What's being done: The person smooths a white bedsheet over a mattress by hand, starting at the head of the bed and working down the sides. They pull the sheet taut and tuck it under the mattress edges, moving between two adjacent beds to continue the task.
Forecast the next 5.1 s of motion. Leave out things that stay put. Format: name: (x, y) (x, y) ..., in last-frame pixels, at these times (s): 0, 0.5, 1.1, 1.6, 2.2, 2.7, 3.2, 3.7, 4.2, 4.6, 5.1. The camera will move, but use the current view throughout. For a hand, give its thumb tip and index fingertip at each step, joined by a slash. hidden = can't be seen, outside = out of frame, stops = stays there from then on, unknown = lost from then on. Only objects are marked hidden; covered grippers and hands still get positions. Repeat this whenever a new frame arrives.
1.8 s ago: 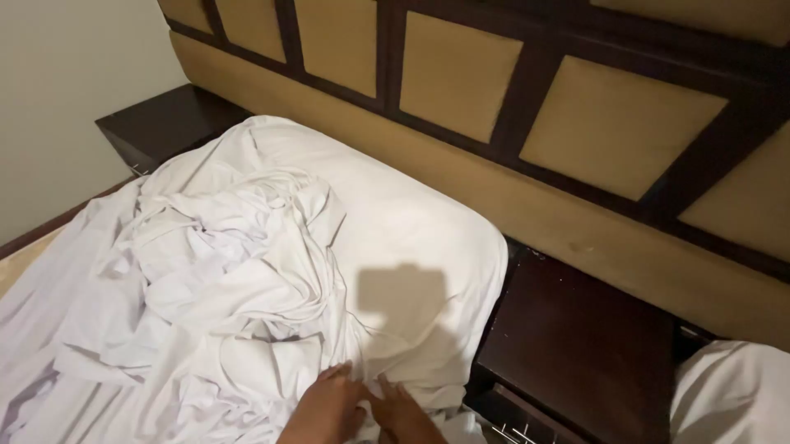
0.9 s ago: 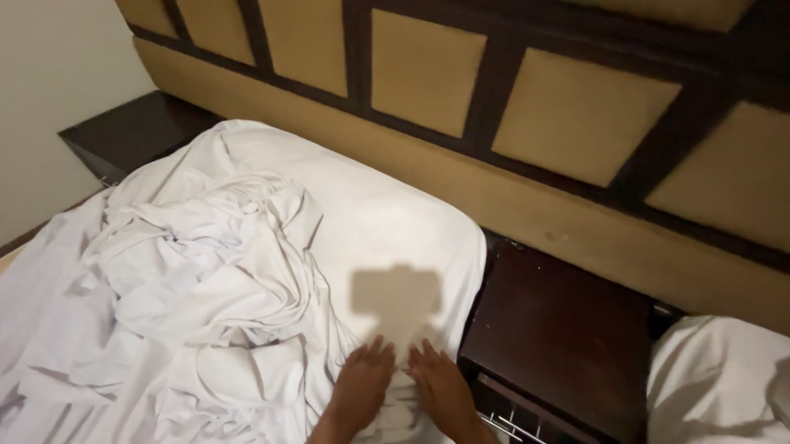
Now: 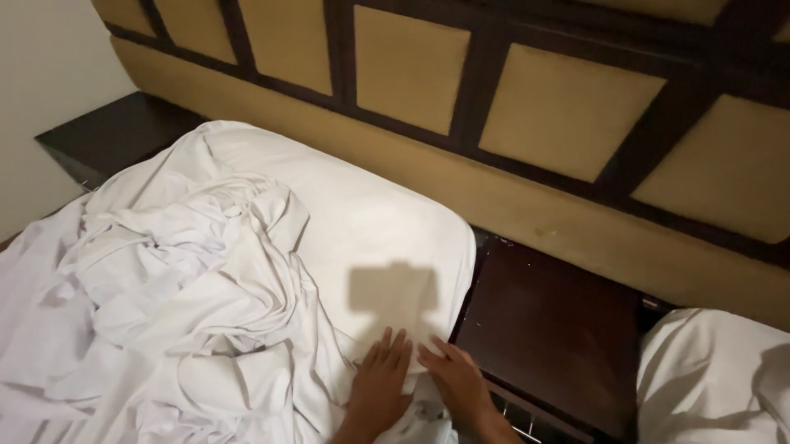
white bedsheet: (216, 296) (215, 292) (218, 302) (204, 314) (200, 311) (200, 315) (200, 315) (195, 320) (177, 338) (134, 381) (102, 440)
left hand: (409, 395)/(408, 342) (416, 397)/(413, 346) (341, 332)/(326, 294) (305, 370)/(309, 334) (311, 370)/(323, 344) (317, 406)/(318, 391) (323, 426)/(322, 396) (325, 429)/(322, 401) outside/(323, 414) outside outside
right hand: (430, 370)/(416, 348) (434, 378)/(432, 356) (361, 363)/(376, 317) (357, 365)/(373, 318) (349, 384)/(358, 321) (359, 398)/(336, 369) (365, 412)/(343, 382) outside/(338, 390) outside/(331, 426) outside outside

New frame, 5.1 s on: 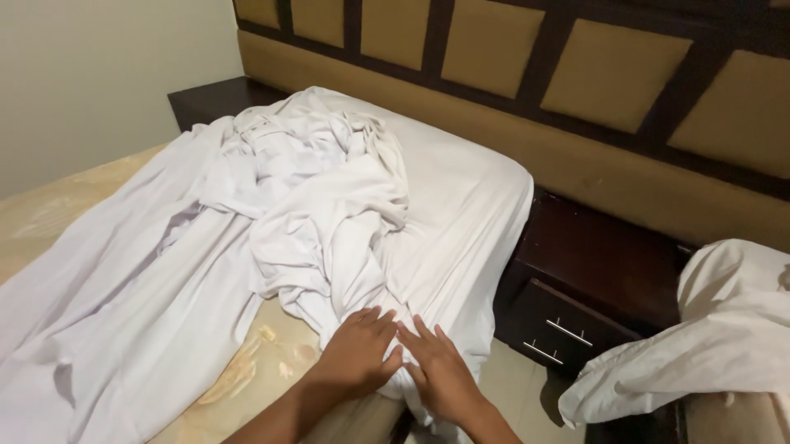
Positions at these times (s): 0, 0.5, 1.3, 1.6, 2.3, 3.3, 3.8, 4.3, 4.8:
white bedsheet: (302, 220) (294, 228) (296, 231) (290, 235) (289, 248) (303, 247) (284, 245) (288, 241) (278, 271)
left hand: (395, 351)/(394, 323) (379, 389)/(376, 349) (372, 384)/(380, 347) (379, 390)/(383, 353) (380, 389)/(388, 371) (386, 394)/(385, 370) (305, 353)/(321, 293) (301, 331)/(322, 309) outside/(205, 440)
right hand: (408, 366)/(398, 330) (400, 382)/(388, 351) (388, 404)/(392, 339) (391, 392)/(394, 340) (404, 386)/(398, 352) (407, 410)/(411, 363) (310, 391)/(338, 320) (339, 368)/(342, 323) outside

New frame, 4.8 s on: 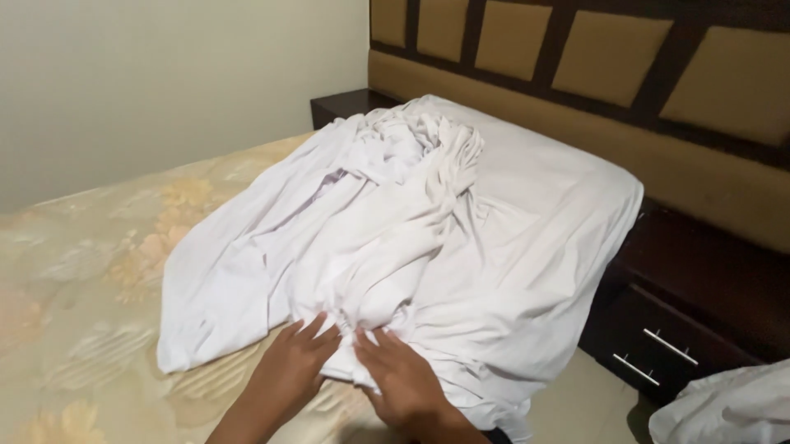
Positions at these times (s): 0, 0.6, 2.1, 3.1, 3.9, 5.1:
white bedsheet: (407, 220) (400, 229) (392, 236) (386, 242) (386, 237) (399, 245)
left hand: (319, 376)/(342, 336) (297, 391)/(317, 355) (499, 393)/(488, 339) (521, 378)/(521, 354) (493, 353)/(487, 335) (490, 324)/(485, 285)
right hand: (370, 389)/(359, 346) (357, 416)/(354, 362) (508, 386)/(496, 348) (545, 372)/(535, 345) (528, 398)/(541, 353) (539, 379)/(540, 343)

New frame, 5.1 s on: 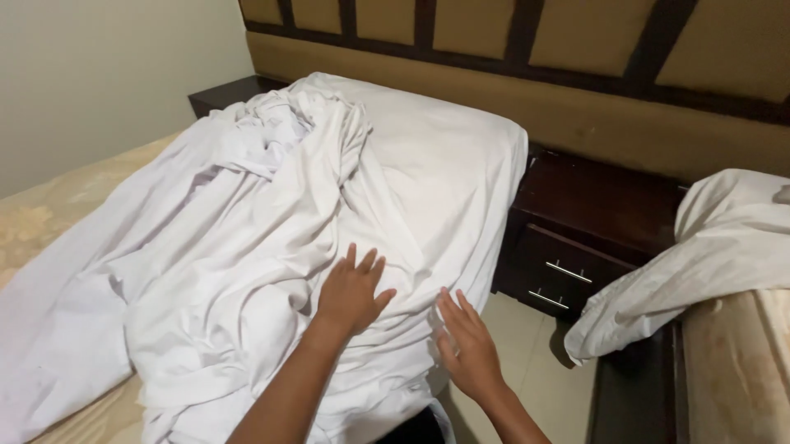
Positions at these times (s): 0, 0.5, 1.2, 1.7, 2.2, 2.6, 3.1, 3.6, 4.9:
white bedsheet: (284, 234) (285, 230) (284, 211) (257, 210) (245, 178) (240, 151) (215, 152) (222, 162) (226, 73)
left hand: (392, 293)/(383, 256) (380, 300)/(371, 295) (300, 313)/(289, 262) (234, 365)/(227, 317) (222, 352)/(218, 300) (230, 341)/(220, 293) (105, 375)/(78, 355) (130, 378)/(112, 372) (14, 406)/(40, 380)
right hand: (442, 333)/(439, 300) (388, 300)/(382, 281) (347, 332)/(350, 292) (236, 373)/(234, 310) (244, 352)/(234, 298) (250, 352)/(243, 304) (207, 329)/(208, 283) (158, 355)/(171, 303) (97, 387)/(82, 343)

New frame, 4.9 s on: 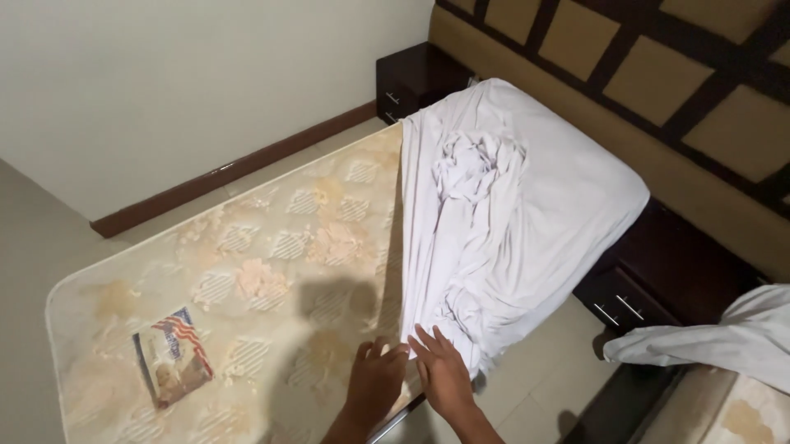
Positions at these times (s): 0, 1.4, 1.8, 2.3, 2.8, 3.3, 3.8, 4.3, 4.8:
white bedsheet: (494, 210) (455, 216) stops
left hand: (398, 364)/(404, 355) (250, 416)/(264, 369) outside/(247, 422) outside outside outside outside outside/(3, 406) outside/(21, 329)
right hand: (420, 363)/(409, 339) outside/(437, 421) outside outside outside outside outside outside outside

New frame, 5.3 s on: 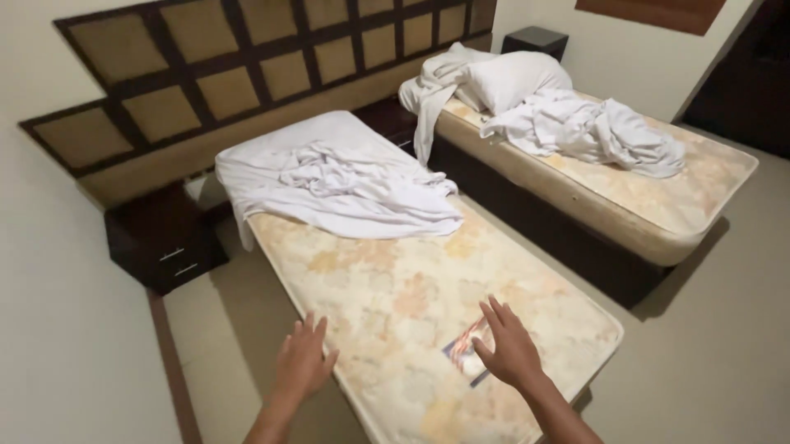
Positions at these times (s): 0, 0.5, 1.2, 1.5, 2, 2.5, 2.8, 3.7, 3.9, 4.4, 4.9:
left hand: (337, 357)/(325, 321) (263, 387)/(243, 351) (223, 325)/(207, 296) (215, 289)/(203, 264) (205, 235)/(198, 216) (209, 207)/(206, 190) (221, 207)/(219, 192) (270, 224)/(274, 212) (275, 219)/(282, 209) (277, 219)/(281, 216) (270, 231)/(272, 230)
right hand: (475, 342)/(483, 303) (402, 350)/(409, 310) (341, 301)/(346, 267) (319, 274)/(325, 243) (298, 233)/(304, 207) (295, 217)/(304, 195) (297, 217)/(306, 198) (300, 226)/(307, 209) (297, 227)/(305, 211) (303, 225)/(301, 215) (295, 234)/(293, 222)

